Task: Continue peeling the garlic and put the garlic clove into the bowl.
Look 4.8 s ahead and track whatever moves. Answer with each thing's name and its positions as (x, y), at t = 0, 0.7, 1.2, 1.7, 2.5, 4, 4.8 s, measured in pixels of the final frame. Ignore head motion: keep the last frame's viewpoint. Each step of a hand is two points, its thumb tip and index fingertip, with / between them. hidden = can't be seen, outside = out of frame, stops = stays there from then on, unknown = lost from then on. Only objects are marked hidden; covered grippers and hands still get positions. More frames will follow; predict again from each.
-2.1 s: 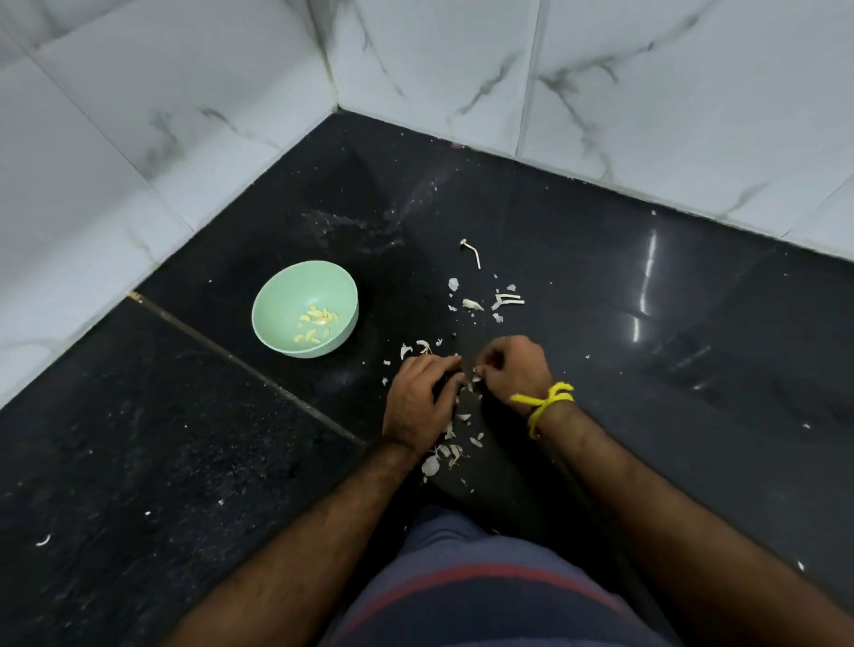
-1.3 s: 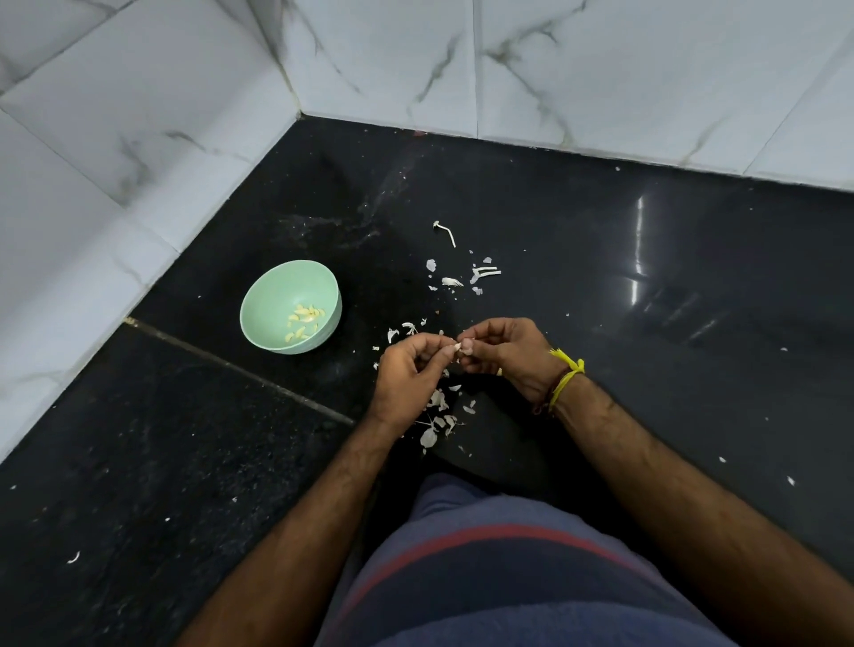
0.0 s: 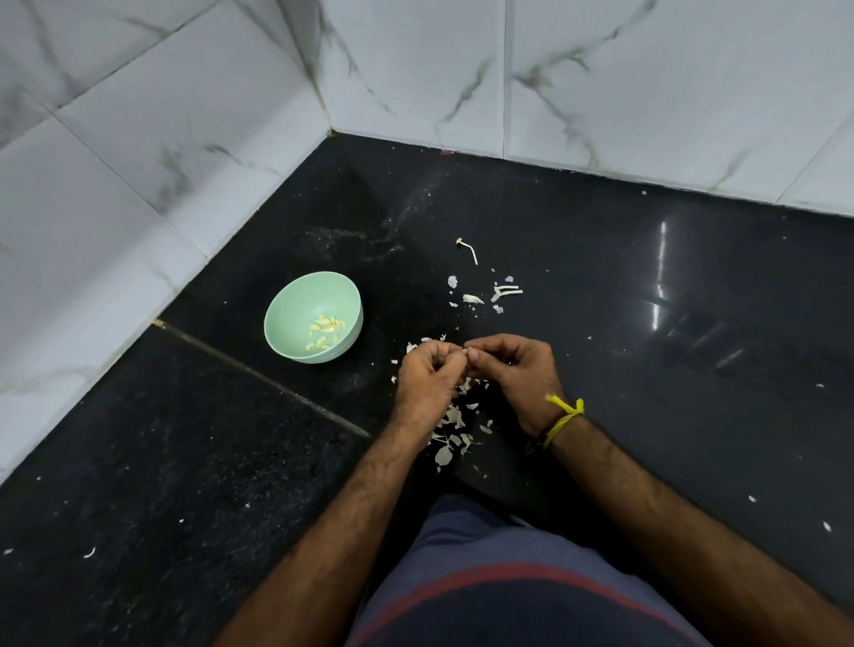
small garlic clove: (464, 351) (474, 346) (472, 337) (477, 337) (476, 326) (466, 318) (320, 300)
left hand: (464, 354)/(466, 365) (469, 352)/(472, 349) (468, 343)/(470, 347) (475, 344)/(474, 345) (476, 328)/(476, 334) (461, 322)/(460, 333) (423, 366)/(418, 371)
right hand: (468, 356)/(466, 348) (478, 349)/(472, 342) (474, 340)/(471, 332) (479, 341)/(477, 337) (479, 327)/(473, 324) (475, 321)/(471, 311) (319, 298)/(322, 294)

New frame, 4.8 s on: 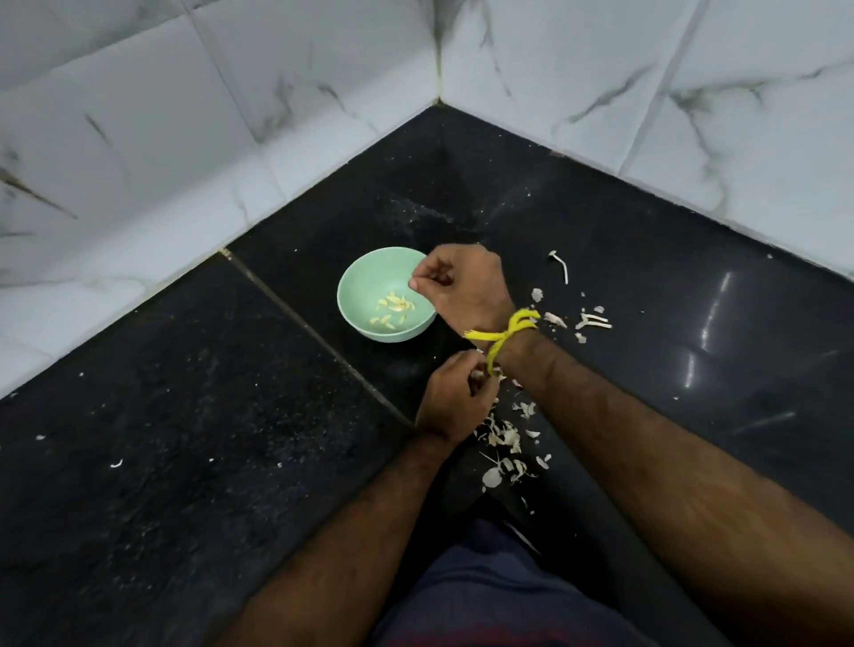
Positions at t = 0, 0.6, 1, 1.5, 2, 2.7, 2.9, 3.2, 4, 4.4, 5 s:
small garlic clove: (555, 320) (555, 320) (555, 320) (555, 320) (554, 313) (562, 378) (556, 378) (551, 380) (546, 383) hidden hidden
left hand: (491, 377)/(484, 380) (490, 371)/(486, 375) (541, 368)/(533, 357) (531, 370)/(524, 367) (527, 368)/(521, 368) (539, 372)/(542, 356) (551, 384)/(552, 376) (542, 382)/(545, 382) (541, 386)/(538, 387) (526, 382)/(531, 369) (526, 381)/(531, 373)
right hand: (413, 280)/(416, 275) (505, 320)/(499, 314) (612, 357)/(600, 348) (605, 313)/(596, 309) (560, 315)/(560, 317) (562, 380)/(562, 377) (558, 383)/(563, 377) (558, 381)/(553, 383) (547, 385)/(553, 385) (553, 377)/(563, 383) (558, 375)/(565, 382)

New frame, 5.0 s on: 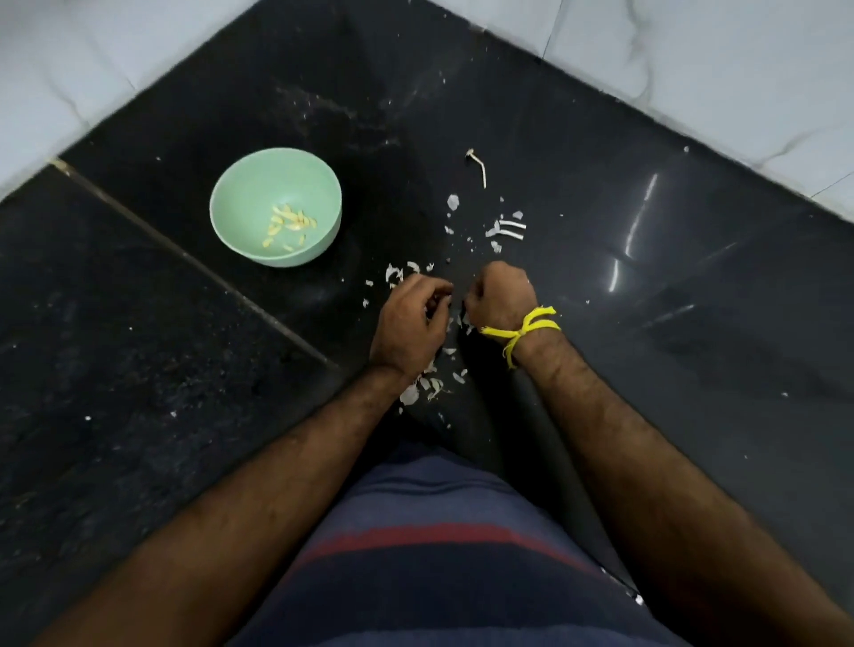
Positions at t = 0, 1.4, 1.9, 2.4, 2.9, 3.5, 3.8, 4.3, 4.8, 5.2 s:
small garlic clove: hidden (491, 284) (497, 278) (487, 279) (483, 272) (478, 246) (486, 244) (495, 235) (488, 230) (487, 242)
left hand: (441, 298)/(447, 289) (482, 289)/(486, 276) (489, 273)/(491, 267) (478, 279)/(484, 276) (486, 273)/(483, 277) (470, 248)/(475, 257) (476, 247)/(474, 258) (482, 239)/(479, 230) (479, 233)/(476, 231) (481, 246)/(479, 250)
right hand: (475, 289)/(482, 295) (492, 289)/(497, 286) (496, 281)/(495, 277) (487, 275)/(483, 286) (486, 271)/(481, 265) (475, 261)/(476, 245) (489, 255)/(485, 246) (494, 246)/(491, 235) (491, 233)/(486, 230) (487, 246)/(484, 243)

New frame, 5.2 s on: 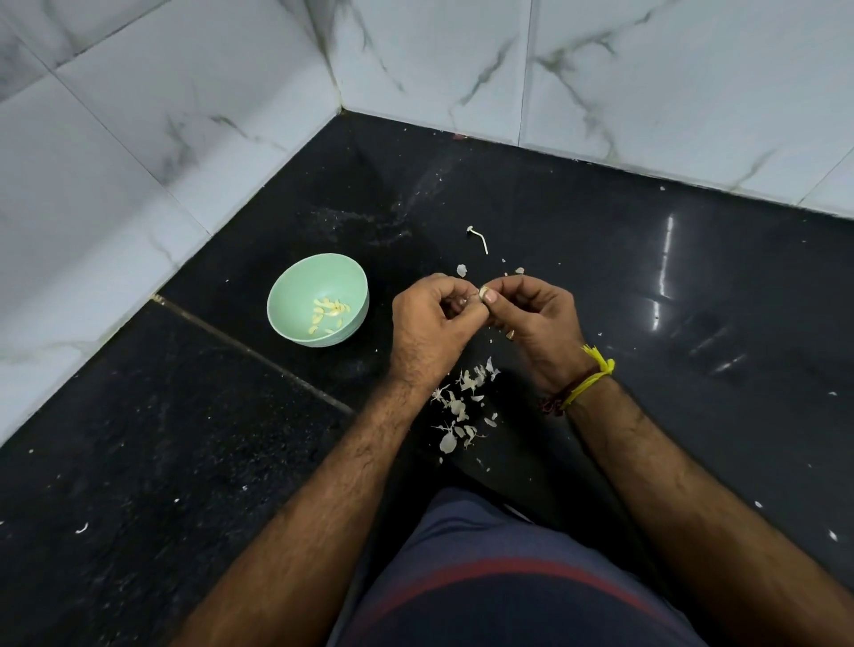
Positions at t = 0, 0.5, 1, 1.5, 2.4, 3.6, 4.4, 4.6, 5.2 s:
small garlic clove: (483, 293) (472, 298) (464, 294) (469, 306) (396, 271) hidden hidden hidden hidden
left hand: (480, 298)/(479, 302) (473, 299)/(469, 306) (469, 292)/(463, 305) (461, 308)/(469, 325) (413, 330)/(412, 347) (427, 322)/(418, 343) (460, 322)/(458, 331) (462, 322)/(459, 331) (463, 329)/(460, 326)
right hand: (485, 298)/(482, 295) (471, 297)/(470, 298) (473, 295)/(467, 296) (479, 305)/(470, 303) (399, 273)/(393, 269) (434, 317)/(425, 311) (525, 270)/(522, 269) (510, 287)/(510, 282) (483, 253)/(481, 241)

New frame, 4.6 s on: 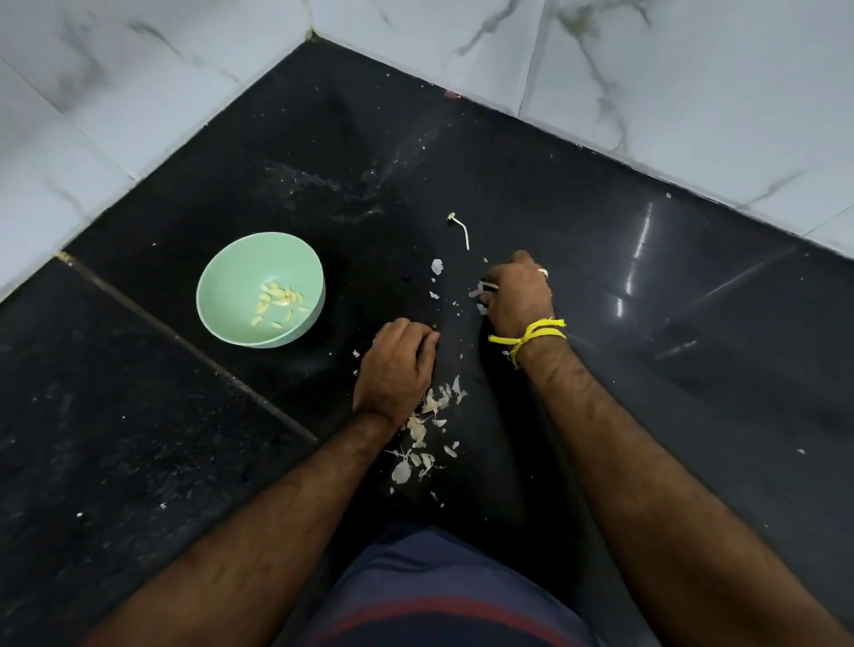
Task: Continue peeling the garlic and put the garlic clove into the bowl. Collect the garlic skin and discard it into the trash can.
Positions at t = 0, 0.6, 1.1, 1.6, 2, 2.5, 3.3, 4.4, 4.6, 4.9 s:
pile of papery garlic skins: (423, 426) (423, 426) (423, 426) (423, 426) (423, 426) (411, 415) (407, 378) (406, 363) (403, 365) (398, 370)
long bent garlic stalk: (463, 227) (463, 230) (448, 234) (434, 278) (420, 318) (401, 377) (412, 371) (385, 345) stops
left hand: (431, 333)/(426, 340) (431, 339)/(429, 335) (428, 340)/(427, 338) (375, 318)/(382, 308) (397, 341)/(393, 340) (373, 377)/(371, 358) (388, 406)/(380, 386) (354, 346)/(340, 318) (362, 342)/(357, 315) (330, 357)/(325, 333)
right hand: (489, 293)/(490, 286) (464, 250)/(463, 235) (447, 303)/(432, 301) (410, 273)/(416, 236) (422, 339)/(422, 313) (423, 379)/(416, 356) (444, 385)/(445, 368) (482, 296)/(513, 273) (402, 305)/(413, 276) (478, 333)/(506, 308)

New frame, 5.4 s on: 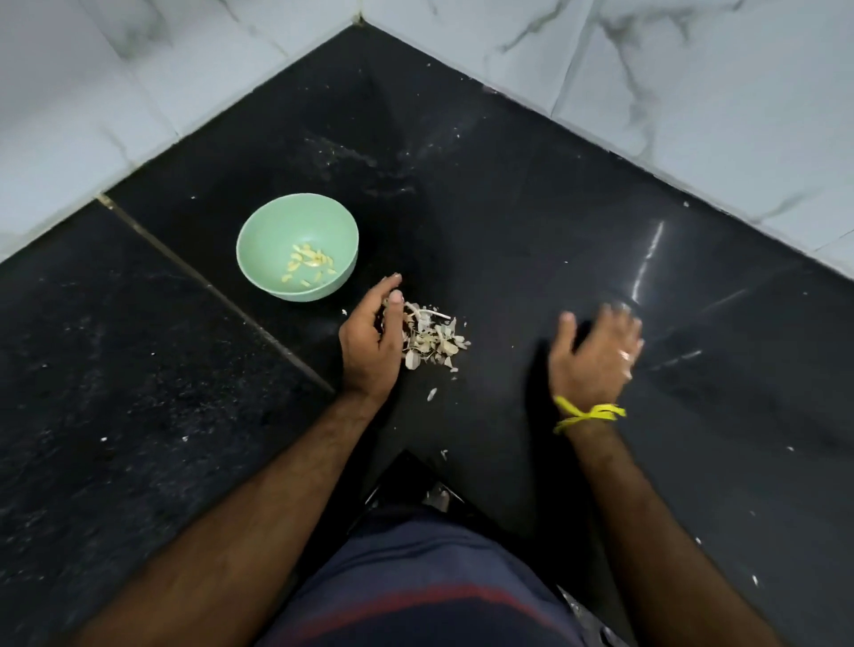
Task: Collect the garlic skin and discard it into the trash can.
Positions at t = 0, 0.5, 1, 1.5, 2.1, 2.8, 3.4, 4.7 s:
pile of papery garlic skins: (430, 337) (416, 345) (413, 340) (406, 351) (402, 362) (417, 365) (413, 342) (394, 374)
left hand: (393, 296)/(394, 279) (321, 292)/(375, 279) (338, 278)/(382, 273) (371, 308)/(368, 298) (324, 370)/(322, 344) (334, 370)/(324, 343) (323, 363)/(308, 337) (328, 352)/(334, 336)
right hand: (566, 318)/(601, 310) (385, 347)/(393, 312) (420, 312)/(420, 302) (412, 322)/(407, 315) (365, 328)/(365, 291) (403, 351)/(395, 317) (403, 327)/(440, 276) (380, 407)/(371, 352)

